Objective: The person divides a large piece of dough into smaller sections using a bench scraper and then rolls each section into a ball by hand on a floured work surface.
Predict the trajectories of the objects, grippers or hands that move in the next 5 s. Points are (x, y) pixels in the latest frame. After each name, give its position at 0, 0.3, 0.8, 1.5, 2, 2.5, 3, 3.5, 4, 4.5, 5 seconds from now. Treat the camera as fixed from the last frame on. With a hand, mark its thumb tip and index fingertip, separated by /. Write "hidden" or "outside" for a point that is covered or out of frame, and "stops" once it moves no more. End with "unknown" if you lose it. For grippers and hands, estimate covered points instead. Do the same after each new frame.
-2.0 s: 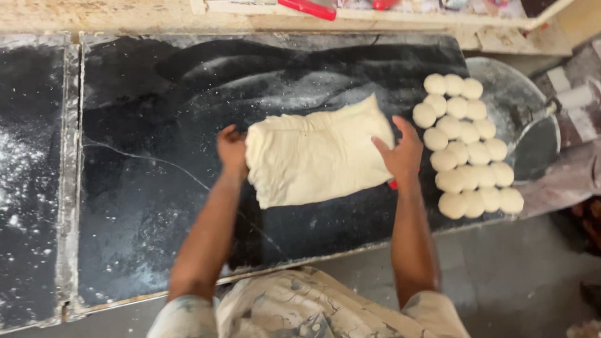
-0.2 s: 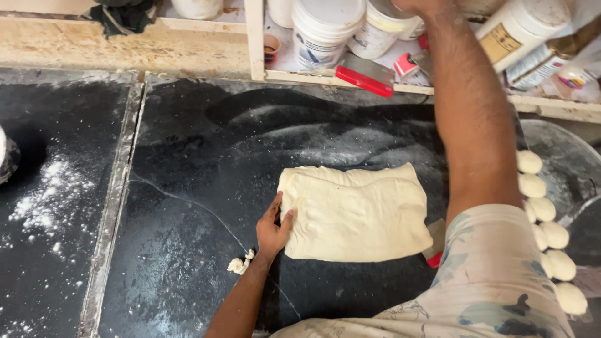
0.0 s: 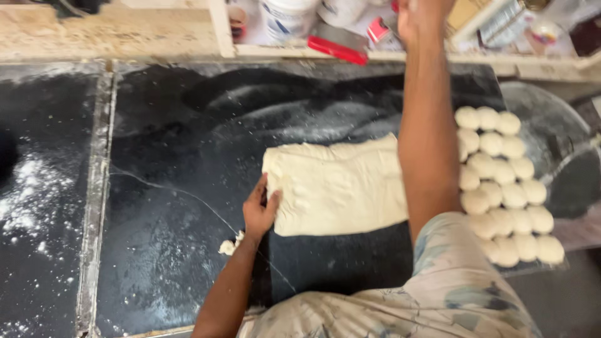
large dough slab: (338, 188) (338, 188) (338, 188) (338, 188) (338, 188) (338, 188) (335, 210) (331, 205) (340, 206) (336, 202) (351, 206)
bench scraper with red handle: (430, 217) (430, 217) (430, 217) (430, 217) (434, 219) (413, 203) (430, 132) (428, 120) stops
left hand: (277, 192)/(265, 175) (269, 200)/(265, 185) (265, 201)/(265, 188) (267, 194)/(269, 182) (260, 193)/(262, 182) (255, 200)/(254, 189) (275, 176)/(254, 161) (292, 199)/(287, 178) (269, 204)/(286, 178) (267, 261)/(293, 229) (311, 212)/(301, 183)
right hand: outside (321, 177)/(336, 148) (369, 174)/(382, 154) (294, 200)/(300, 176) (401, 206)/(410, 205) (426, 198)/(434, 193) (432, 125)/(445, 121) (369, 192)/(365, 172) (422, 193)/(394, 181) (401, 264)/(396, 237) (318, 192)/(325, 157)

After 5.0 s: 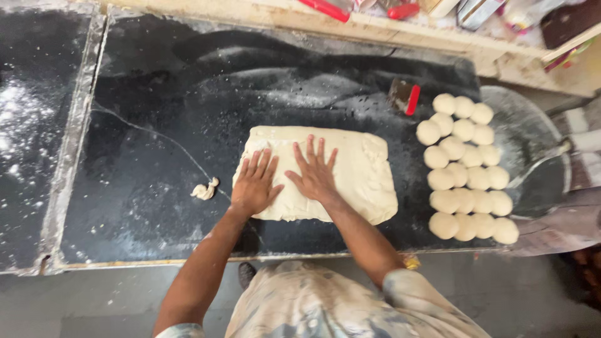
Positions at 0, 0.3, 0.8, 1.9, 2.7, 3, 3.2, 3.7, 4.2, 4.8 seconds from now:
large dough slab: (319, 175) (319, 175) (319, 175) (304, 193) (318, 182) (310, 186) stops
left hand: (280, 190)/(272, 160) (264, 188)/(261, 168) (247, 209)/(234, 187) (275, 159)/(259, 148) (260, 148)/(266, 137) (280, 161)/(277, 131) (290, 181)/(288, 155) (282, 200)/(274, 169) (286, 200)/(280, 172) (284, 207)/(276, 181)
right hand: (288, 169)/(298, 134) (292, 150)/(297, 123) (256, 181)/(255, 158) (333, 166)/(334, 156) (382, 164)/(382, 150) (327, 171)/(339, 149) (312, 185)/(319, 162) (296, 215)/(308, 187) (290, 211)/(299, 187) (348, 171)/(353, 165)

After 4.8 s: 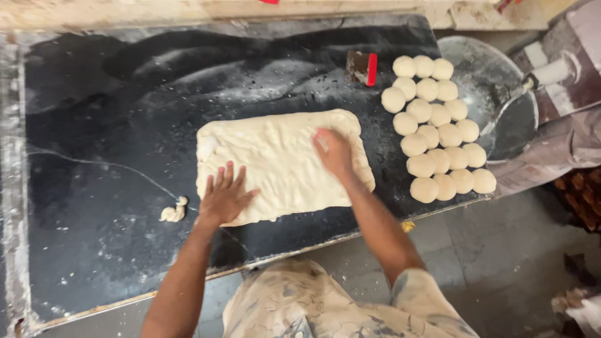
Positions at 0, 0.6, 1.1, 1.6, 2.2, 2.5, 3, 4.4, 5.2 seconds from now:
bench scraper with red handle: (362, 68) (361, 71) (331, 76) (257, 163) (229, 125) (255, 140) (261, 168) (235, 213) (198, 245)
left hand: (255, 193)/(241, 166) (285, 186)/(274, 157) (274, 189)/(260, 161) (164, 193)/(161, 188) (206, 198)/(180, 186) (205, 198)/(182, 185) (204, 193)/(179, 180) (193, 169)/(173, 159) (307, 199)/(292, 169)
right hand: (314, 139)/(318, 131) (368, 75)/(380, 68) (340, 82)/(341, 68) (260, 160)/(264, 143) (225, 124)/(233, 98) (246, 136)/(250, 115) (253, 165)/(258, 144) (249, 223)/(255, 189) (390, 184)/(412, 166)

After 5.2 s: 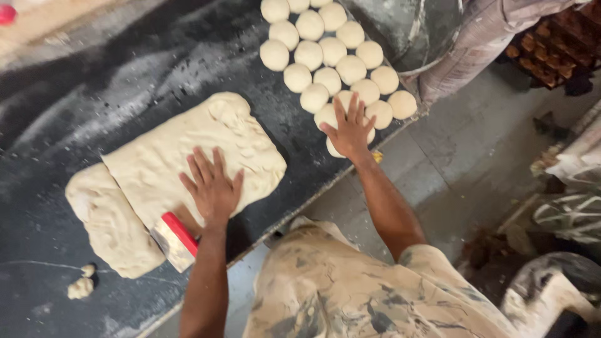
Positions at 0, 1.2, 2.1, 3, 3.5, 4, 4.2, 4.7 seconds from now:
bench scraper with red handle: (176, 240) (176, 240) (176, 240) (240, 205) (201, 103) (237, 132) (226, 133) (232, 144)
left hand: (240, 172)/(214, 150) (248, 171)/(216, 150) (227, 185)/(194, 169) (168, 206)/(154, 186) (187, 203)/(159, 182) stops
right hand: (321, 126)/(335, 100) (309, 80)/(316, 48) (271, 126)/(271, 110) (218, 229)/(218, 214) (174, 131)/(171, 105) (210, 139)/(207, 126) (200, 144)/(200, 127) (215, 167)/(215, 153)

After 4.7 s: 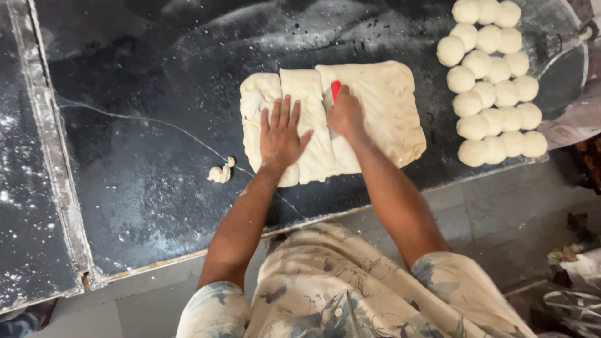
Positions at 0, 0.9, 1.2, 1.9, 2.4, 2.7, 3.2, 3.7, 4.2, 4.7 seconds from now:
bench scraper with red handle: (334, 105) (342, 160) (382, 79) (363, 91) (367, 115) (374, 143) (373, 159) (389, 52) (398, 86) (401, 127)
right hand: (336, 115)/(343, 103) (351, 159)/(358, 140) (390, 85)/(405, 62) (366, 91)/(375, 75) (373, 110)/(383, 91) (379, 136)/(384, 116) (380, 159)/(389, 139) (399, 61)/(409, 42) (403, 96)/(408, 84) (403, 131)/(411, 116)

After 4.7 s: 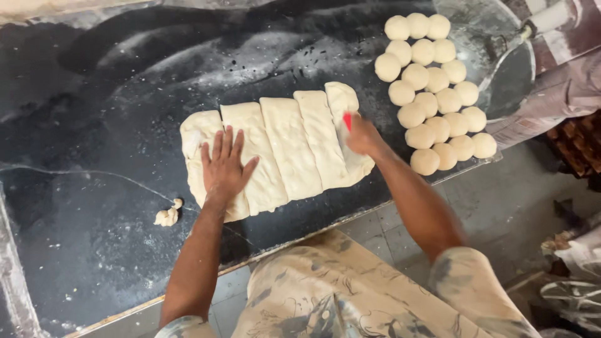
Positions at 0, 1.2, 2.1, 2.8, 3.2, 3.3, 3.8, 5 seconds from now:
bench scraper with red handle: (347, 137) (243, 136) (211, 143) stops
long dough strip: (290, 149) (290, 149) (260, 192) (256, 222) (271, 232) (276, 235) (267, 227) (276, 227)
left hand: (256, 158)/(239, 130) (223, 218)/(210, 203) (244, 257)/(234, 238) (231, 240)/(215, 224) (218, 258)/(208, 244) (209, 264)/(200, 246) (247, 250)/(226, 223) (192, 245)/(190, 237)
right hand: (348, 141)/(352, 125) (261, 130)/(262, 103) (258, 212)/(240, 176) (282, 206)/(289, 190) (328, 202)/(334, 190) (337, 197)/(340, 185) (334, 189)/(339, 177) (275, 240)/(274, 208)

